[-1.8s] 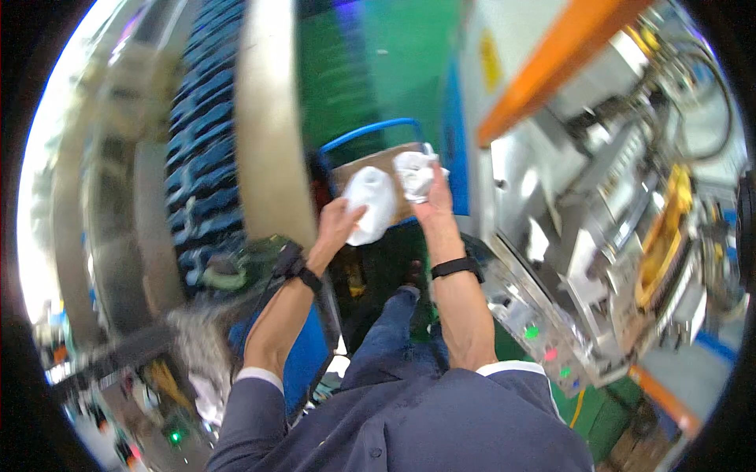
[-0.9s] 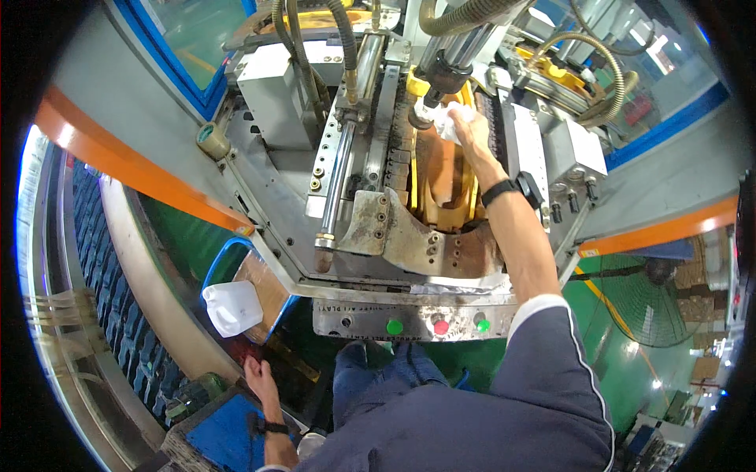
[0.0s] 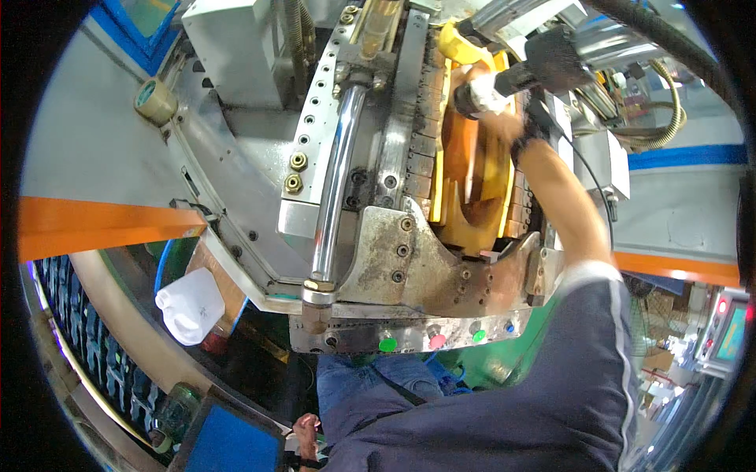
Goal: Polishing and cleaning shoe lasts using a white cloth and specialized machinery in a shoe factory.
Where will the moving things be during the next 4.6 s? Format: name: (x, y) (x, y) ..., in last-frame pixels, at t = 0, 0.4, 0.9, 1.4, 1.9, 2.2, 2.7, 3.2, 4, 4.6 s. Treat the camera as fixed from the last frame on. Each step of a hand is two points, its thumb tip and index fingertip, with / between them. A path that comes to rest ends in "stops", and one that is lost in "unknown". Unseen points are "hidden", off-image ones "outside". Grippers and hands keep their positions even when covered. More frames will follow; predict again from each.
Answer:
crumpled white cloth: (491, 97) (494, 102) (476, 204) (511, 92) (479, 200) (473, 201) (477, 193) (482, 181) (464, 164) (454, 154)
left hand: (309, 415)/(315, 419) (311, 418)/(314, 418) (324, 413)/(326, 419) (319, 418)/(322, 417) (321, 414)/(322, 415) (329, 417)/(333, 419) (331, 420)/(333, 417) (318, 417)/(319, 417) stops
right hand: (463, 115)/(459, 114) (456, 122)/(454, 119) (480, 166)/(474, 167) (505, 100)/(500, 98) (493, 166)/(486, 167) (486, 182)/(481, 173) (471, 148)/(466, 145) (483, 197)/(466, 184) (443, 96)/(446, 81) (444, 152)/(438, 152)

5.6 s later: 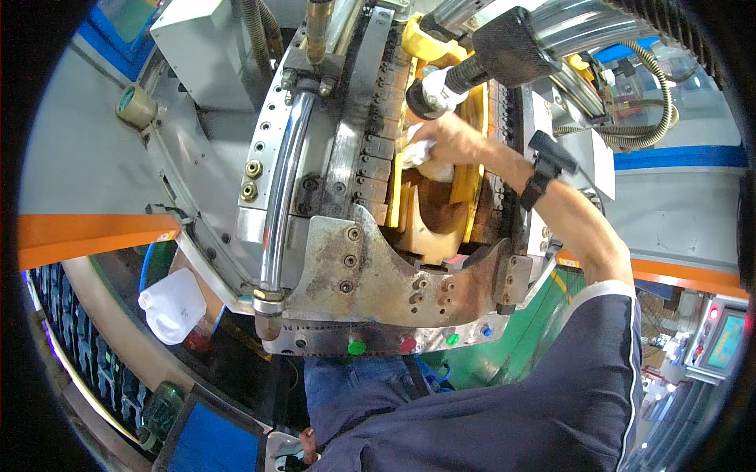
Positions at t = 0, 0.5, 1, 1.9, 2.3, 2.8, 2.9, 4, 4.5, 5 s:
crumpled white cloth: (423, 155) (453, 82) (438, 111) (412, 168) (430, 209) (448, 194) (470, 149) (437, 198) (520, 307) (334, 459)
left hand: (311, 427)/(314, 428) (305, 426)/(306, 421) (306, 424)/(310, 423) (311, 423)/(312, 419) (305, 424)/(314, 421) (307, 420)/(310, 418) (304, 419)/(310, 418) (307, 417)/(306, 413) (339, 411)/(325, 391) outside
right hand: (425, 140)/(409, 122) (449, 70)/(451, 63) (435, 70)/(432, 62) (413, 133)/(407, 128) (423, 172)/(415, 162) (472, 168)/(459, 163) (477, 141)/(464, 135) (445, 189)/(429, 174) (550, 327)/(533, 242) (358, 459)/(298, 453)

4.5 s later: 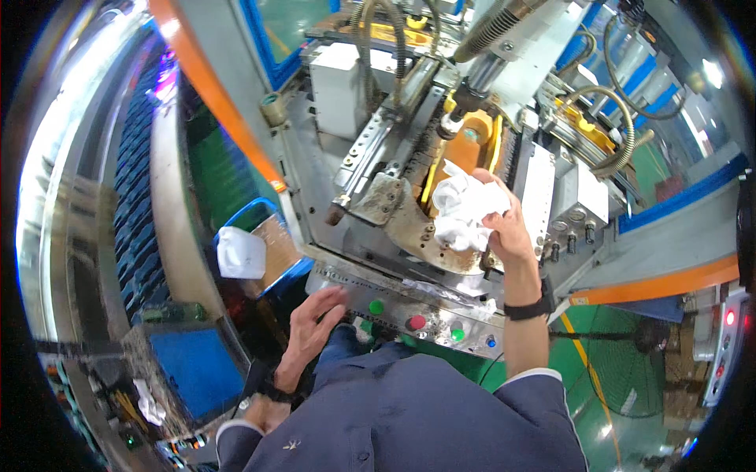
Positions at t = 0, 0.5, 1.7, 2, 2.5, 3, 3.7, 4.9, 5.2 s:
white plastic jug: (241, 254) (241, 254) (241, 254) (241, 254) (241, 254) (241, 254) (241, 254) (262, 261) (265, 287)
crumpled white cloth: (467, 209) (324, 287) (404, 358) (490, 362) (481, 354) (485, 360) (494, 353) (299, 243) (285, 256)
left hand: (341, 310)/(339, 291) (330, 360)/(273, 313) (349, 374)/(335, 352) (372, 366)/(368, 352) (367, 361)/(363, 353) (345, 333)/(339, 326) (318, 326)/(315, 320) (256, 263)/(257, 271) (257, 275)/(258, 284)
right hand: (484, 217)/(474, 176) (342, 272)/(307, 264) (406, 354)/(396, 340) (488, 363)/(502, 342) (482, 364)/(496, 342) (485, 364)/(501, 342) (498, 349)/(500, 338) (303, 234)/(299, 231) (285, 248)/(283, 246)

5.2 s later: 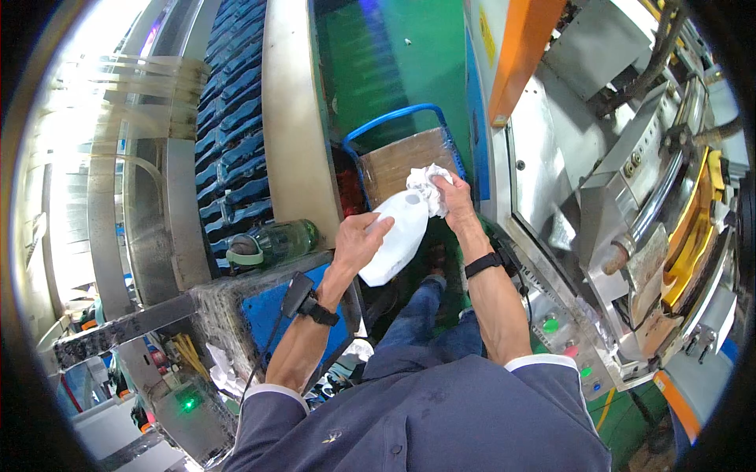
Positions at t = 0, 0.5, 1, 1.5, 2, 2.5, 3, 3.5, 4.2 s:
white plastic jug: (395, 237) (400, 274) (403, 256) (397, 174) (394, 166) stops
crumpled white cloth: (429, 188) (419, 225) (425, 206) (479, 136) (721, 277) (691, 195) (685, 215) (677, 238) (687, 272)
left hand: (389, 221)/(385, 228) (407, 255)/(394, 255) (401, 236)/(390, 244) (387, 179)/(383, 182) (384, 225)/(372, 212) (387, 335)/(381, 343) (403, 335)/(397, 334) (416, 338)/(414, 338) (419, 324)/(417, 322)
right hand: (433, 177)/(428, 170) (429, 210)/(419, 212) (426, 195)/(422, 193) (518, 119)/(495, 110) (735, 281)/(732, 265) (684, 199)/(690, 194) (693, 223)/(687, 221) (685, 229)/(683, 221) (688, 263)/(681, 253)

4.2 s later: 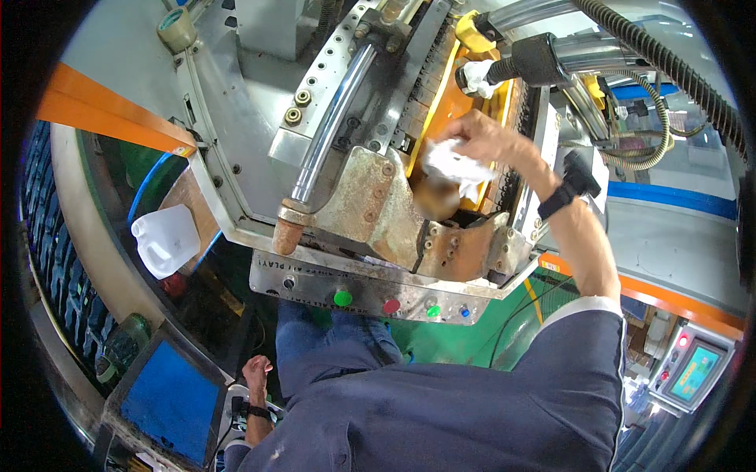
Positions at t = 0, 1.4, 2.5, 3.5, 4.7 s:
left hand: (263, 357)/(263, 356) (274, 366)/(275, 365) (276, 385)/(280, 388) (276, 382)/(278, 384) (273, 370)/(274, 368)
right hand: (449, 157)/(435, 153) (467, 153)/(454, 146) (456, 101)/(448, 91) (464, 107)/(453, 93) (448, 138)/(446, 143)

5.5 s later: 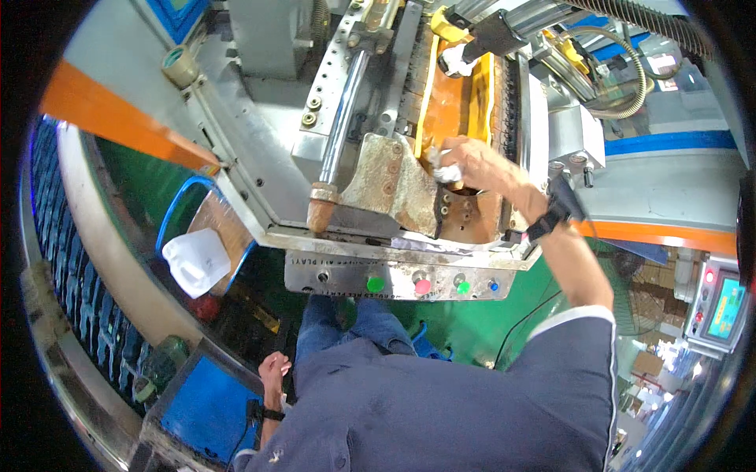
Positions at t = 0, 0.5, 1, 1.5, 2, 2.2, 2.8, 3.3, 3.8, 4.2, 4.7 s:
crumpled white cloth: (444, 166) (471, 133) (492, 144) (529, 295) (476, 298) (471, 309) (287, 289) (221, 294) (232, 288) (237, 255) (238, 237)
left hand: (280, 356)/(281, 354) (304, 383)/(307, 386) (298, 364)/(299, 363) (358, 330)/(353, 319) (335, 345)/(329, 337) (319, 349)/(314, 342) (215, 312)/(207, 301) (221, 311)/(200, 294) (225, 294)/(216, 285) (191, 288)/(180, 291) (202, 282)/(204, 284)
right hand: (466, 162)/(445, 162) (485, 117)/(468, 110) (513, 156)/(506, 134) (534, 306)/(538, 269) (487, 306)/(488, 283) (486, 304)/(487, 283) (312, 304)/(287, 272) (231, 267)/(227, 280) (226, 268)/(216, 277) (234, 233)/(224, 237) (235, 214)/(230, 220)

